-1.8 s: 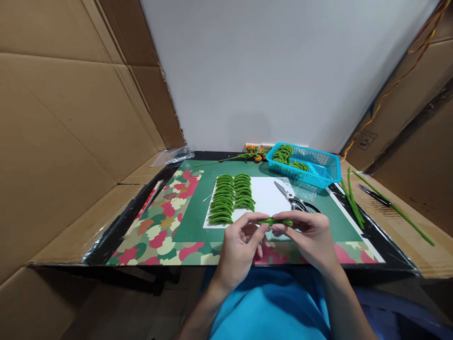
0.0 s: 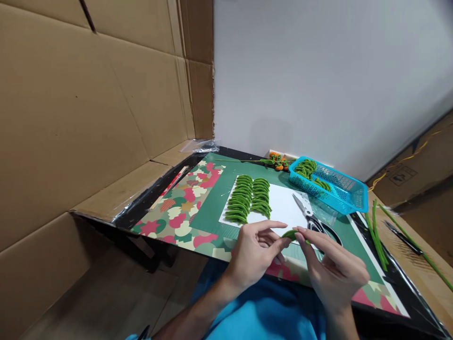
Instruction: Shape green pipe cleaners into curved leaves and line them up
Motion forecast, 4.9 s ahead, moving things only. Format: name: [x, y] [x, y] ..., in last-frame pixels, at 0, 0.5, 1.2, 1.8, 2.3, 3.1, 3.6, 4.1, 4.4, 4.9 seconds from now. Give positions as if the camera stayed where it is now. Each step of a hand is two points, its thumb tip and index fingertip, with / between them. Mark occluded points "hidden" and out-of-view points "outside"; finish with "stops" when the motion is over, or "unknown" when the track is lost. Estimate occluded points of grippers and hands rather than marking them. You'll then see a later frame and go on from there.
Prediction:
short folded green pipe cleaner leaf: [290, 234] [288, 236] [261, 216] [277, 225] [284, 219] [278, 219] [276, 215] [268, 214] [268, 216] [265, 216]
left hand: [295, 241]/[290, 230] [286, 240]/[288, 240] [258, 215]/[260, 215] [269, 220]/[276, 218] [276, 219]/[278, 215] [279, 222]/[280, 219] [276, 217]/[276, 213] [277, 217]/[269, 215] [274, 221]/[271, 213] [274, 220]/[269, 216]
right hand: [300, 239]/[300, 232] [299, 243]/[299, 239] [270, 220]/[269, 225] [294, 230]/[292, 229] [295, 226]/[293, 228] [286, 228]/[281, 227] [282, 222]/[277, 213] [276, 222]/[271, 219] [277, 221]/[273, 217] [274, 223]/[270, 223]

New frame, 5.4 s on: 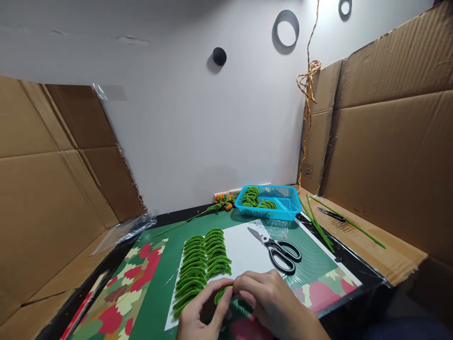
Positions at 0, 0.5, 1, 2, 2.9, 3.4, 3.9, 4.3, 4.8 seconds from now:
short folded green pipe cleaner leaf: [222, 293] [223, 293] [223, 294] [224, 295] [231, 295] [235, 302] [233, 301] [230, 284] [230, 277]
left hand: [232, 288]/[231, 283] [234, 288]/[233, 283] [233, 289]/[230, 288] [236, 292]/[230, 289] [239, 298]/[234, 289] [242, 300]/[242, 296] [241, 298]/[243, 293] [225, 284]/[229, 282] [225, 279]/[230, 278]
right hand: [238, 290]/[233, 299] [237, 291]/[234, 297] [236, 291]/[231, 295] [239, 292]/[231, 297] [239, 296]/[240, 303] [244, 300]/[243, 306] [244, 298]/[245, 303] [252, 287]/[251, 298] [249, 305]/[253, 323]

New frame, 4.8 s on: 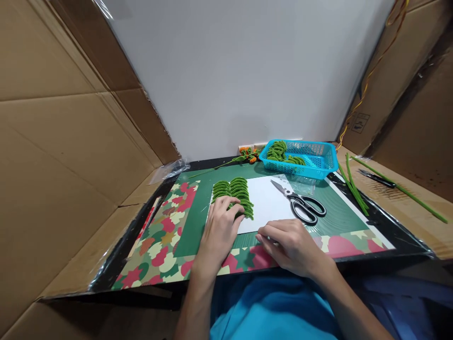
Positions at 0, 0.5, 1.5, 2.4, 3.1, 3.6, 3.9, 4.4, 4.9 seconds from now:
long green pipe cleaner: [396, 186] [396, 186] [306, 213] [265, 190] [318, 205] [314, 195] [316, 196] [319, 200] [315, 198]
left hand: [241, 214]/[245, 214] [249, 215]/[252, 205] [262, 226]/[258, 202] [249, 218]/[251, 240] [264, 227]/[269, 247] [275, 239]/[273, 256] [275, 240]/[274, 257] [279, 247]/[274, 260] [274, 243]/[271, 255]
right hand: [261, 236]/[263, 247] [342, 183]/[337, 192] [365, 204]/[368, 209] [289, 219]/[289, 227] [279, 219]/[258, 213] [276, 216]/[262, 213] [273, 219]/[269, 222] [276, 217]/[267, 228] [273, 217]/[261, 229]

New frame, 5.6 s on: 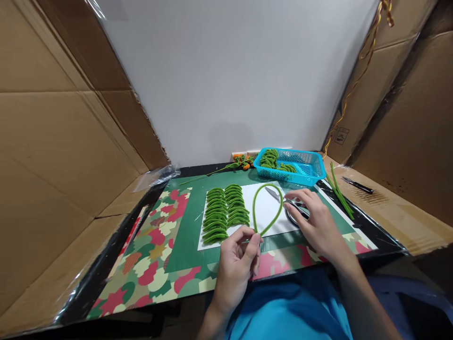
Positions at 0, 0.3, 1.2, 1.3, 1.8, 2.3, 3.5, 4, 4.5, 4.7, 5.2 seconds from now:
long green pipe cleaner: [271, 185] [271, 180] [306, 193] [302, 191] [300, 191] [295, 225] [294, 232] [298, 235] [296, 237] [289, 242] [275, 237]
left hand: [260, 232]/[258, 246] [260, 229]/[257, 242] [283, 256]/[280, 269] [283, 257]/[281, 270] [290, 264]/[286, 277] [291, 267]/[286, 280] [292, 274]/[287, 287] [295, 275]/[289, 289] [293, 262]/[287, 274] [283, 239]/[291, 261] [286, 229]/[286, 237]
right hand: [288, 204]/[286, 201] [295, 210]/[294, 203] [327, 201]/[291, 189] [320, 198]/[290, 189] [313, 199]/[291, 187] [304, 197]/[297, 184] [300, 197]/[295, 191] [301, 195]/[299, 194] [304, 193]/[298, 194] [297, 197]/[291, 199] [301, 196]/[299, 194]

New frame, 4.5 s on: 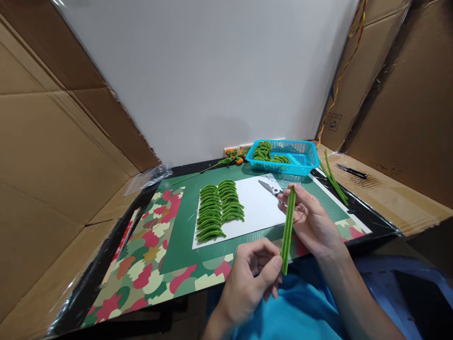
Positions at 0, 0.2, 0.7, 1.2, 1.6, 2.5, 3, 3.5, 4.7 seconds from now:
long green pipe cleaner: [288, 230] [280, 236] [268, 232] [262, 236] [259, 248] [220, 247] [219, 236] [215, 233] [230, 227]
black and white scissors: [277, 193] [277, 193] [277, 193] [280, 195] [296, 164] [265, 210] [275, 235] [261, 257] [252, 250]
left hand: [285, 256]/[281, 268] [274, 234]/[285, 254] [278, 223]/[280, 231] [266, 219]/[274, 217] [263, 221]/[269, 229] [216, 210]/[225, 226] [215, 211]/[223, 230] [212, 211]/[208, 237] [233, 211]/[228, 240]
right hand: [294, 185]/[289, 186] [287, 190]/[282, 192] [293, 188]/[291, 186] [287, 203]/[290, 194] [304, 190]/[311, 171] [282, 216]/[272, 199] [321, 291]/[267, 243] [324, 304]/[247, 286] [271, 323]/[238, 256]

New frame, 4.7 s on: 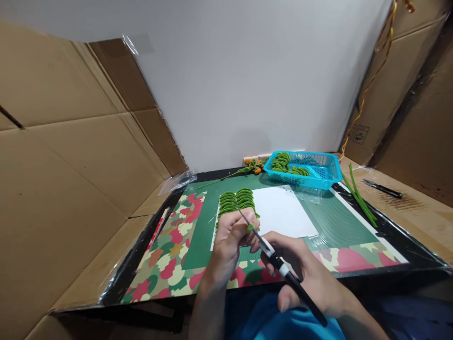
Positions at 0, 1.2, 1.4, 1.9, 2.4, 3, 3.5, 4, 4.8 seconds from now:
long green pipe cleaner: [249, 230] [252, 231] [253, 234] [252, 237] [251, 238] [256, 234] [283, 227] [291, 235] [294, 233]
black and white scissors: [269, 250] [267, 250] [267, 251] [266, 252] [265, 254] [270, 249] [305, 203] [308, 209] [296, 213]
left hand: [252, 215]/[246, 242] [253, 218]/[247, 241] [252, 219]/[246, 244] [251, 221]/[241, 245] [251, 221]/[239, 245] [253, 219]/[244, 241] [284, 223]/[280, 241] [290, 237]/[298, 237] [290, 240]/[297, 236]
right hand: [284, 323]/[255, 258] [284, 303]/[254, 259] [287, 316]/[251, 256] [287, 316]/[253, 264] [284, 313]/[252, 267] [273, 294]/[255, 264] [307, 225]/[307, 200] [325, 219]/[314, 204] [298, 229]/[303, 242]

